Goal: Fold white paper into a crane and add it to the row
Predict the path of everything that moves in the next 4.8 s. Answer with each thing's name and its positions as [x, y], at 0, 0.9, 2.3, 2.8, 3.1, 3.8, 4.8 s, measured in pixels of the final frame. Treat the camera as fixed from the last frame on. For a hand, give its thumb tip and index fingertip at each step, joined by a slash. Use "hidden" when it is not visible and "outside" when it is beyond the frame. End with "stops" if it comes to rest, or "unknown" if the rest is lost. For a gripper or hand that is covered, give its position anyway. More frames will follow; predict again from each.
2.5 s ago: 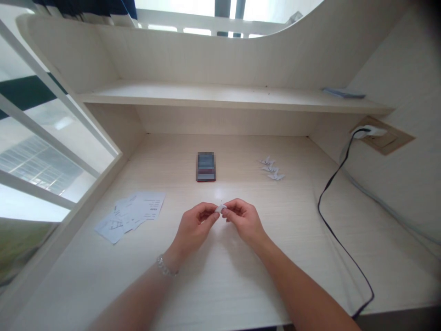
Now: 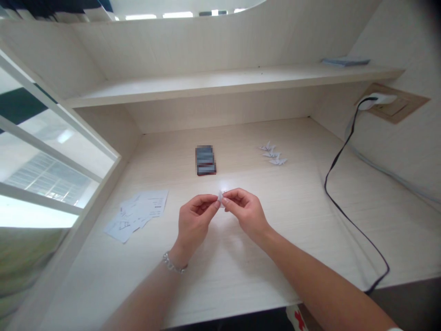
left hand: [220, 206]/[217, 200] [218, 207]/[217, 201] [218, 207]/[220, 206] [220, 210]/[221, 201] [220, 208]/[220, 203] stops

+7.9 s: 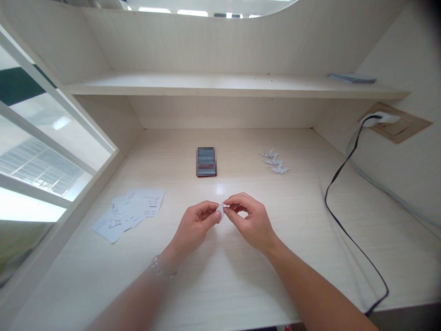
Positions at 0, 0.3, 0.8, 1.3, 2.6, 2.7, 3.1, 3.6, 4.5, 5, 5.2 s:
white folded paper crane: [220, 210] [223, 212] [222, 211] [222, 212] [219, 208] [216, 204] [211, 202] [214, 205] [221, 209] stops
left hand: [223, 214]/[225, 213] [224, 218]/[226, 215] [222, 215]/[223, 215] [223, 216]/[226, 214] [221, 210]/[223, 209] [218, 206]/[219, 206] [214, 203]/[215, 204] [217, 206]/[220, 206] [222, 212]/[225, 211] [221, 212]/[221, 210] [220, 212]/[220, 209]
right hand: [228, 210]/[225, 206] [229, 214]/[227, 213] [230, 213]/[228, 215] [230, 213]/[225, 212] [227, 211]/[221, 211] [228, 202]/[222, 196] [215, 161]/[213, 161] [228, 200]/[222, 195] [230, 211]/[225, 211] [229, 214]/[220, 211] [228, 213]/[221, 209]

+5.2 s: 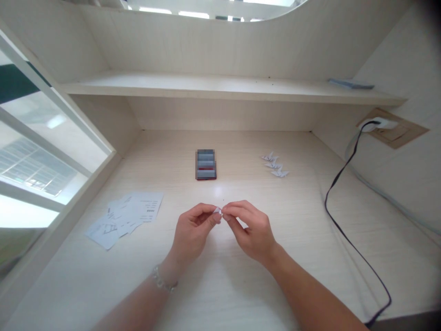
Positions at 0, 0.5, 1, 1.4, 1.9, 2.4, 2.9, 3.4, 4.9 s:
white folded paper crane: [218, 212] [219, 212] [219, 213] [219, 215] [219, 214] [219, 214] [220, 211] [221, 211] [225, 225]
left hand: [220, 217]/[221, 213] [221, 218]/[221, 214] [221, 218]/[220, 214] [221, 218]/[220, 215] [222, 217]/[221, 213] [222, 215]/[222, 213] [222, 215]/[222, 207] [221, 213]/[217, 205] [225, 224]/[225, 213]
right hand: [229, 218]/[221, 214] [230, 217]/[224, 219] [226, 217]/[223, 216] [227, 216]/[223, 218] [227, 218]/[224, 219] [228, 216]/[224, 219] [227, 212]/[223, 213] [228, 207]/[223, 215] [229, 211]/[225, 217]

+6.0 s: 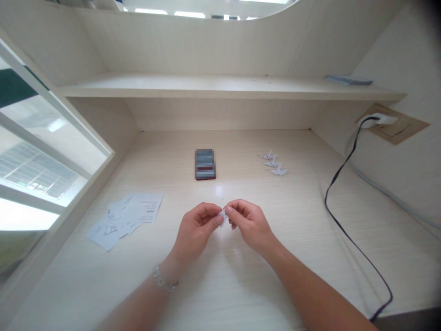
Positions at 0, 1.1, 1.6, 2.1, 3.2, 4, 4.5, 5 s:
white folded paper crane: [223, 215] [224, 214] [222, 214] [221, 209] [216, 194] [215, 202] [214, 211] [214, 215]
left hand: [223, 219]/[222, 214] [224, 222]/[219, 217] [223, 219]/[218, 214] [217, 210]/[213, 204] [212, 198]/[211, 193] [211, 206]/[212, 200] [213, 211]/[215, 205] [213, 213]/[213, 224]
right hand: [227, 209]/[224, 215] [228, 206]/[225, 211] [228, 206]/[225, 211] [230, 202]/[227, 206] [225, 190]/[221, 192] [223, 196]/[222, 195] [219, 210]/[218, 217] [219, 212]/[220, 223]

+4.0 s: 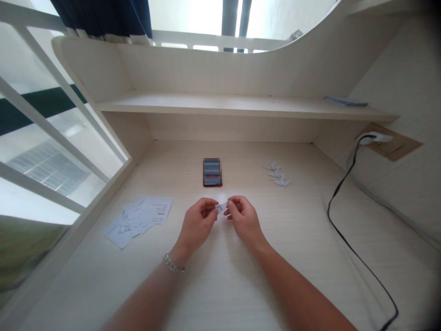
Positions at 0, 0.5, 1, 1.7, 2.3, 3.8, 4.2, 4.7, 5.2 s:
white folded paper crane: [222, 208] [221, 216] [221, 220] [225, 211] [226, 213] [226, 212] [227, 211] [227, 209] [230, 207]
left hand: [219, 211]/[219, 206] [220, 216]/[222, 211] [220, 217]/[220, 228] [220, 210]/[223, 221] [222, 212]/[223, 224] [221, 211]/[221, 223] [220, 211]/[220, 222] [218, 209]/[218, 221] [223, 210]/[223, 221]
right hand: [230, 202]/[229, 201] [225, 215]/[224, 222] [226, 217]/[226, 228] [231, 210]/[232, 218] [231, 212]/[231, 220] [233, 210]/[234, 220] [235, 206]/[236, 218] [238, 204]/[239, 218] [246, 194]/[239, 211]

